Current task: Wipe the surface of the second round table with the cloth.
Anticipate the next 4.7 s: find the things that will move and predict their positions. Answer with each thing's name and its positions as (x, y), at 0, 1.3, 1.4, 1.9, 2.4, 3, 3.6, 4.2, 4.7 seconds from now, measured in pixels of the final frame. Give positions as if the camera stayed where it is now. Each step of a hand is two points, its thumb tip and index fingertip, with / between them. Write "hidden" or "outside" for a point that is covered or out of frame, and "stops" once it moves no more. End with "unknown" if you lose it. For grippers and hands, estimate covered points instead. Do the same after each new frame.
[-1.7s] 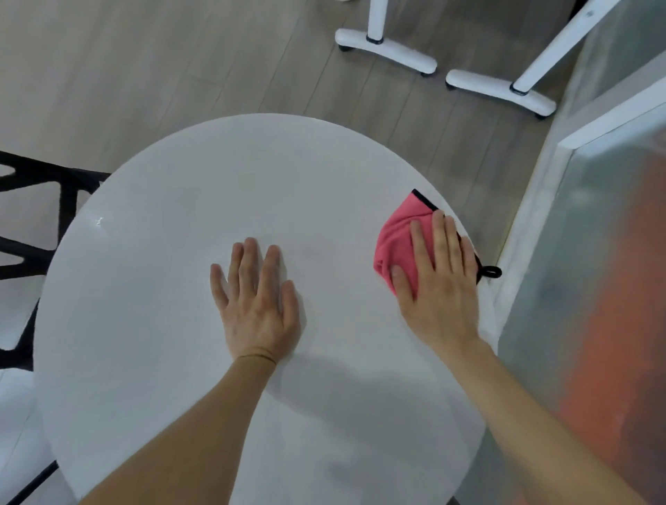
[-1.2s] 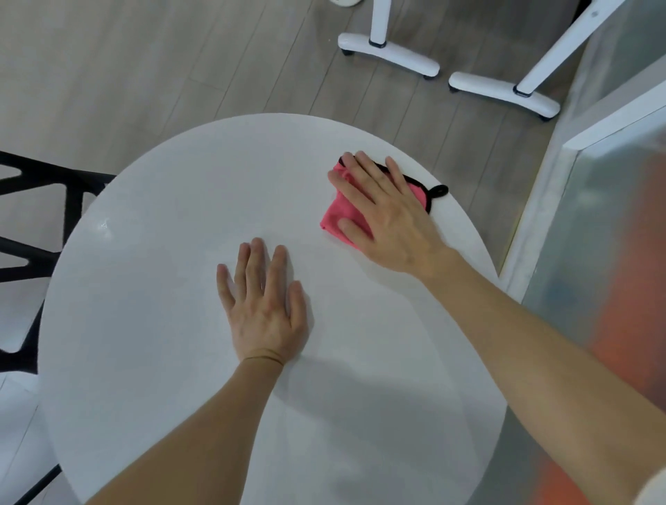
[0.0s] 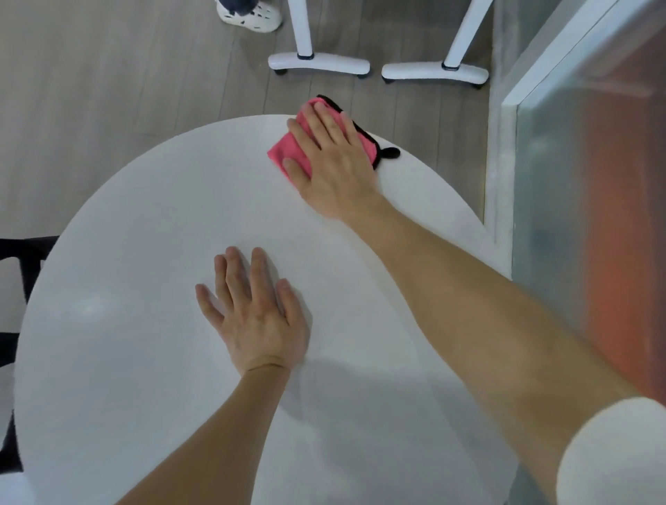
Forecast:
pink cloth with black trim: (324, 144) (452, 288) (403, 228) (463, 392) (444, 253) (334, 211) (269, 207) (272, 212) (393, 287)
left hand: (276, 281)/(251, 253) (289, 278)/(253, 251) (286, 278)/(252, 252) (287, 277)/(254, 250) (224, 339)/(207, 304) (210, 347)/(193, 309) (207, 349)/(194, 311) (168, 358)/(165, 322) (121, 350)/(121, 340)
right hand: (289, 157)/(298, 120) (412, 289)/(436, 250) (368, 232)/(388, 196) (422, 394)/(446, 348) (405, 258)/(422, 215) (293, 226)/(306, 186) (230, 226)/(245, 185) (232, 214)/(266, 178) (357, 275)/(393, 242)

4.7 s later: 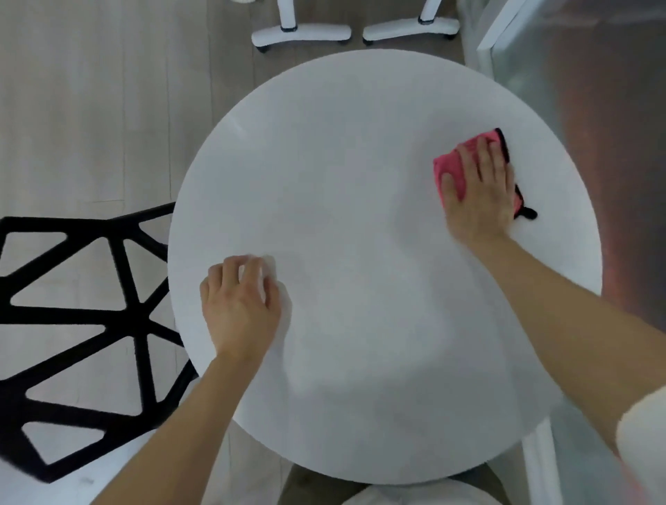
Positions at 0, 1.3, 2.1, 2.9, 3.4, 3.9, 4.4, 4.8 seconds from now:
pink cloth with black trim: (477, 177) (574, 235) (525, 266) (524, 385) (573, 301) (484, 409) (403, 426) (428, 400)
left hand: (259, 278)/(255, 272) (442, 286)/(440, 259) (443, 284)/(440, 258) (443, 289)/(441, 263) (437, 284)/(436, 262) (442, 287)/(437, 265) (335, 339)/(340, 317) (290, 300)/(291, 276)
right hand: (447, 172)/(467, 143) (543, 231)/(560, 200) (496, 274)/(505, 238) (495, 377)/(522, 352) (554, 290)/(576, 269) (455, 399)/(479, 370) (372, 418)/(403, 389) (397, 378)/(442, 347)

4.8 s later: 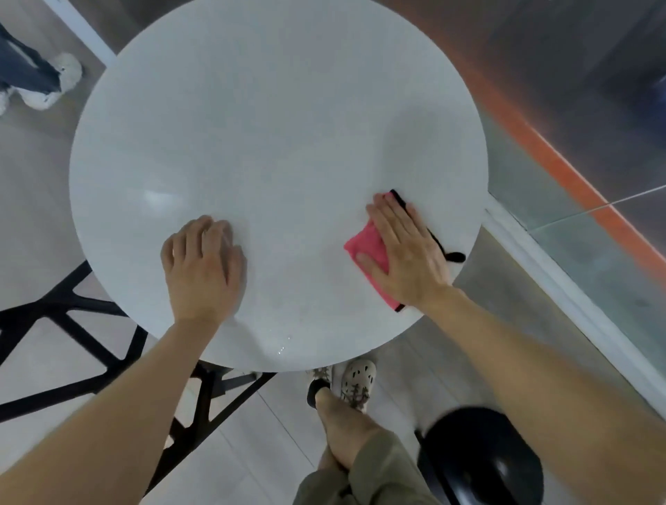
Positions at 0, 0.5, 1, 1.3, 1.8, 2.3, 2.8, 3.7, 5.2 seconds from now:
pink cloth with black trim: (393, 248) (309, 262) (302, 207) (404, 201) (259, 197) (183, 162) (232, 134) (127, 153) (252, 313)
left hand: (230, 246)/(217, 226) (227, 249)/(215, 225) (226, 249)/(213, 227) (228, 247)/(215, 223) (193, 280)/(112, 216) (194, 306)/(115, 223) (193, 304)/(115, 225) (194, 303)/(118, 224) (76, 287)/(86, 275)
right hand: (357, 247)/(376, 200) (275, 264)/(296, 218) (271, 199)/(282, 164) (378, 181)/(404, 151) (224, 197)/(234, 159) (143, 157)/(157, 120) (195, 120)/(223, 92) (95, 164)/(90, 140) (230, 291)/(268, 267)

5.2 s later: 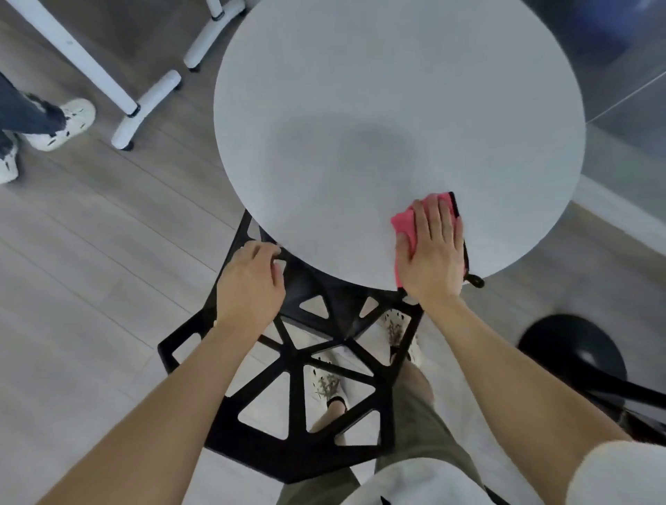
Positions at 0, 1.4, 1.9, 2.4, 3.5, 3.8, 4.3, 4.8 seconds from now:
pink cloth with black trim: (429, 242) (498, 202) (513, 138) (470, 229) (452, 194) (485, 178) (491, 165) (554, 150)
left hand: (276, 262)/(275, 253) (418, 287)/(375, 189) (416, 283)/(374, 188) (419, 282)/(376, 189) (404, 289)/(357, 253) (432, 216)/(426, 224) (469, 181)/(455, 184) (486, 179)/(454, 121)
right hand: (405, 229)/(427, 201) (475, 197)/(493, 167) (492, 131)/(503, 103) (447, 246)/(434, 209) (449, 220)/(415, 202) (497, 158)/(478, 143) (519, 160)/(517, 148) (560, 118)/(532, 91)

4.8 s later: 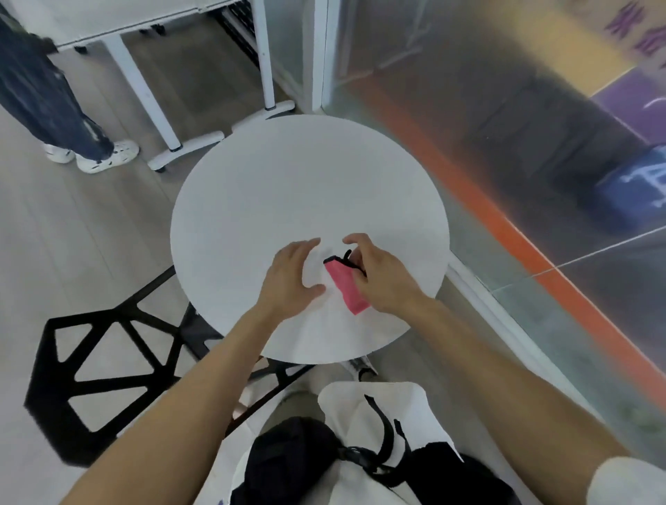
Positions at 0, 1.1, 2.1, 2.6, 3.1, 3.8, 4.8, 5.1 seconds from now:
pink cloth with black trim: (349, 283) (477, 484) (283, 405) (316, 346) (314, 358) (386, 339) (381, 335) (389, 332)
left hand: (324, 288)/(316, 243) (480, 428)/(467, 421) (266, 383)/(283, 366) (239, 345)/(261, 320) (284, 313)/(299, 305) (342, 320)/(361, 305) stops
right hand: (351, 264)/(346, 242) (561, 469)/(574, 460) (312, 435)/(314, 429) (305, 363)/(323, 363) (302, 366)/(336, 366) (383, 348)/(403, 343) (370, 340)/(399, 337) (381, 337)/(407, 335)

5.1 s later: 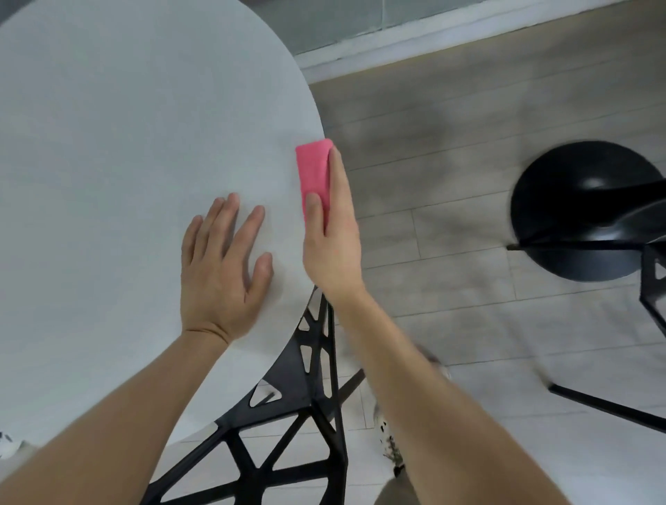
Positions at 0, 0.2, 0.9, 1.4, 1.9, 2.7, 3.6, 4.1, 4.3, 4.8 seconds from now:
pink cloth with black trim: (315, 179) (310, 273) (319, 214) (319, 160) (238, 24) (257, 36) outside (126, 1) (67, 9) (28, 36)
left hand: (260, 247)/(250, 204) (260, 246)/(250, 205) (261, 249)/(252, 206) (261, 241)/(254, 207) (199, 58)/(188, 56) (192, 59)/(165, 47) (194, 57)/(165, 47) (95, 26)/(86, 34) (28, 44)/outside (33, 53)/(6, 74)
right hand: (315, 196)/(334, 151) (304, 287)/(330, 239) (308, 228)/(332, 176) (315, 175)/(323, 120) (251, 30)/outside (267, 45)/(250, 7) outside (136, 3)/outside (79, 6)/outside (38, 29)/(13, 30)

